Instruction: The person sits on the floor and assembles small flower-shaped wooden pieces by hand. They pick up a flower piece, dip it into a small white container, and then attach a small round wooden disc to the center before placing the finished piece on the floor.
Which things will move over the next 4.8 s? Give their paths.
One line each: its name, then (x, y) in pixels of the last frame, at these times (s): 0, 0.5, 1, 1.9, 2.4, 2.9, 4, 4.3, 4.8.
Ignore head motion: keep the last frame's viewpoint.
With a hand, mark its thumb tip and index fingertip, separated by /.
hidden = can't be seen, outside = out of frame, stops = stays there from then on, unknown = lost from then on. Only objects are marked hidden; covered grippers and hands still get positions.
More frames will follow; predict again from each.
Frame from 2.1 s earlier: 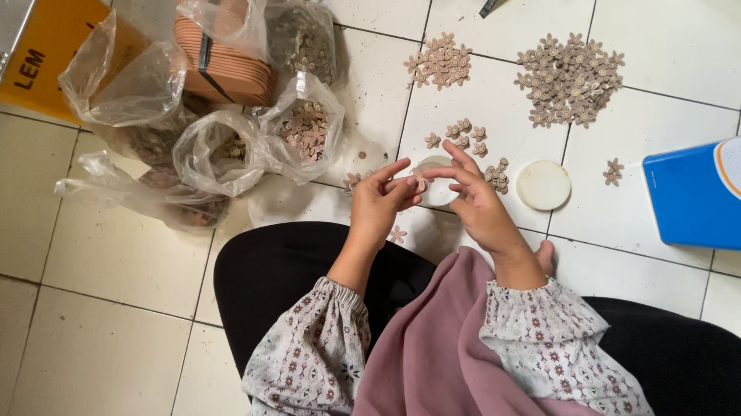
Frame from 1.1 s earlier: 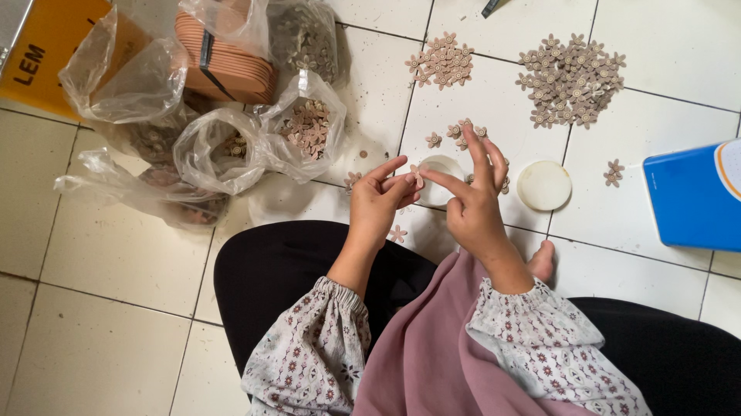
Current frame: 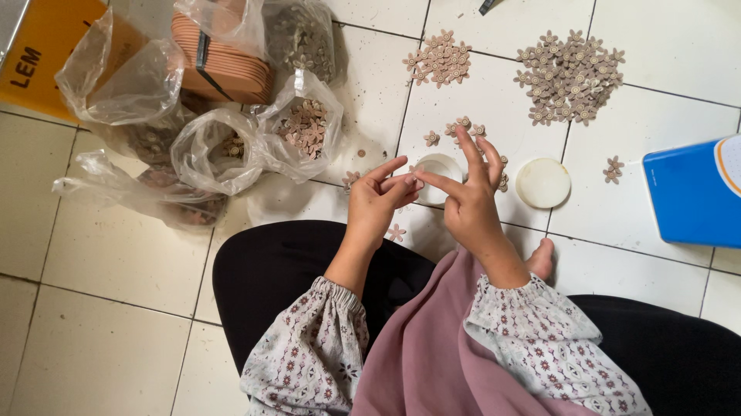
pinkish wooden flower piece: (415, 177) (414, 177) (422, 180) (426, 177) (422, 177) (421, 173) (415, 178) (423, 186) (447, 132)
small round wooden disc: hidden hidden hidden (440, 171) (427, 177) (423, 175) (415, 179) hidden hidden
left hand: (409, 177)/(405, 159) (407, 179)/(402, 159) (410, 185)/(405, 164) (416, 182)/(410, 161) (416, 182)/(409, 159) (414, 180)/(407, 158) (400, 174)/(377, 140) (420, 189)/(389, 143) (407, 177)/(387, 146)
right hand: (459, 192)/(417, 175) (527, 161)/(523, 135) (500, 162)/(502, 146) (446, 173)/(461, 144) (434, 179)/(443, 154) (448, 186)/(442, 158) (469, 180)/(468, 147) (434, 185)/(434, 159) (453, 136)/(465, 112)

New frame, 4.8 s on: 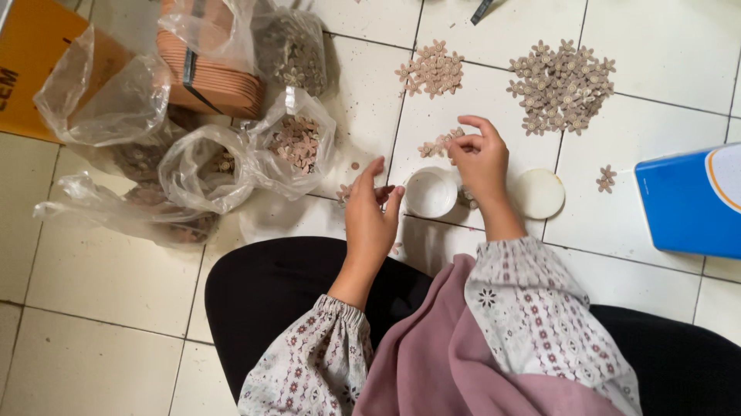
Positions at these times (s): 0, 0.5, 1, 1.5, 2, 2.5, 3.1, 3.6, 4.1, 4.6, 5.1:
pinkish wooden flower piece: (441, 142) (430, 132) stops
pinkish wooden flower piece: hidden hidden hidden hidden (378, 211) (380, 190) (411, 185) (408, 185) (412, 181) (406, 176) (417, 180)
left hand: (401, 186)/(381, 155) (388, 173)/(391, 172) (376, 186)/(375, 176) (383, 195)/(382, 195) (367, 204)/(382, 212) (369, 188)/(387, 190) (401, 187)/(406, 178) (401, 180)/(406, 174) (400, 183)/(400, 166) (397, 178)/(388, 161) (409, 183)/(400, 164)
right hand: (446, 143)/(458, 119) (476, 147)/(484, 121) (473, 181)/(478, 157) (458, 199)/(431, 179) (453, 204)/(420, 185) (477, 193)/(440, 171) (470, 197)/(440, 171) (494, 198)/(470, 165) (489, 202)/(471, 167) (466, 208)/(436, 178) (460, 214)/(433, 183)

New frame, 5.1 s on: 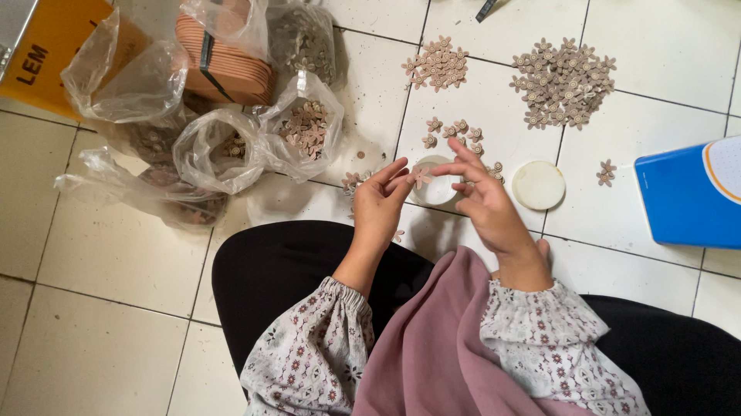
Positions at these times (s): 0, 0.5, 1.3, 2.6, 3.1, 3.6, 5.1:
right hand: (463, 208)/(437, 177) (453, 207)/(422, 176) (458, 199)/(419, 173) (453, 198)/(414, 181) (515, 175)/(510, 150) (471, 184)/(471, 158) (433, 184)/(443, 158)

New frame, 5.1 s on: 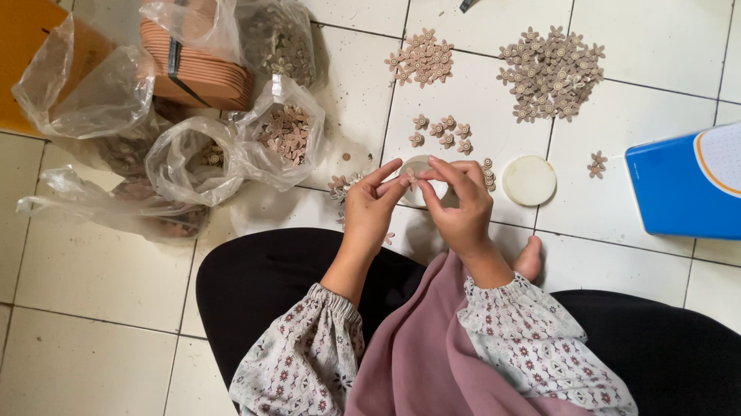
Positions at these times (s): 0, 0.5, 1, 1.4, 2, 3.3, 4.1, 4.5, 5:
pinkish wooden flower piece: (411, 178) (410, 177) (408, 172) (402, 174) (398, 172) (416, 185) (433, 107) stops
small round wooden disc: (415, 177) (412, 177) (409, 173) (403, 173) (399, 172) hidden hidden hidden hidden
left hand: (406, 180)/(400, 161) (405, 178)/(399, 159) (393, 173)/(396, 154) (402, 175)/(390, 156) (379, 167)/(383, 150) (410, 188)/(385, 152) (376, 166)/(386, 167) (352, 146)/(357, 151) (342, 149)/(348, 156)
right hand: (423, 182)/(432, 156) (425, 184)/(426, 162) (462, 182)/(461, 153) (469, 179)/(466, 148) (469, 177)/(465, 145) (425, 180)/(426, 155) (456, 112)/(471, 96) (487, 171)/(494, 147) (473, 170)/(481, 149)

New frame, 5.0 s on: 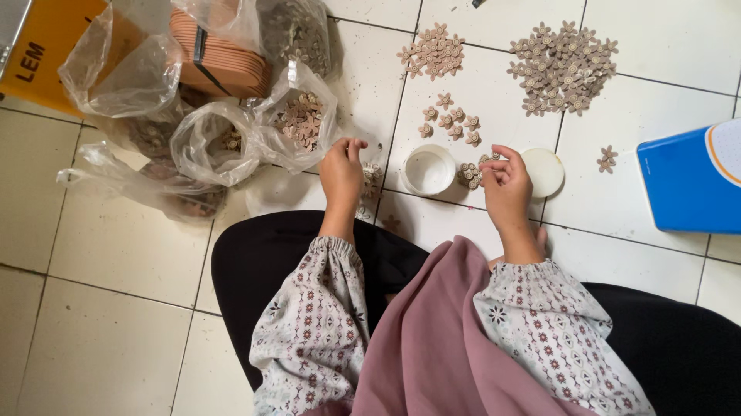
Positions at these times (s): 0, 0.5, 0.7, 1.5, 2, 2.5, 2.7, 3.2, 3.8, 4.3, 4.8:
pinkish wooden flower piece: (393, 223) (393, 223) (393, 223) hidden hidden (383, 165) (398, 161) (408, 170) (416, 170) (405, 159) (416, 166)
left hand: (355, 144)/(361, 151) (367, 155)/(371, 152) (390, 182)/(381, 181) (384, 205)/(387, 199) (395, 212)/(391, 207) (374, 167)/(379, 156) (387, 168)/(391, 155) (400, 167)/(404, 159) (409, 167)/(416, 158) (399, 164)/(393, 148) (411, 169)/(403, 153)
right hand: (485, 167)/(493, 146) (475, 167)/(480, 146) (470, 171)/(473, 148) (451, 192)/(421, 171) (452, 193)/(422, 175) (471, 177)/(439, 156) (492, 182)/(460, 158) (476, 179)/(454, 155) (501, 186)/(480, 148) (462, 189)/(440, 165) (483, 190)/(458, 156)

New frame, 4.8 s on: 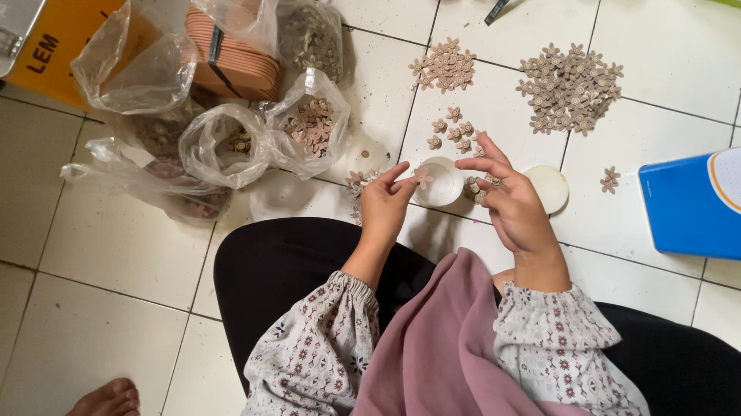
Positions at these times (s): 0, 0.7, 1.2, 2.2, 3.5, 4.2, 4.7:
right hand: (486, 203)/(463, 169) (458, 206)/(426, 178) (468, 198)/(432, 172) (458, 201)/(420, 184) (462, 208)/(429, 189) (467, 191)/(434, 174) (469, 202)/(444, 178)

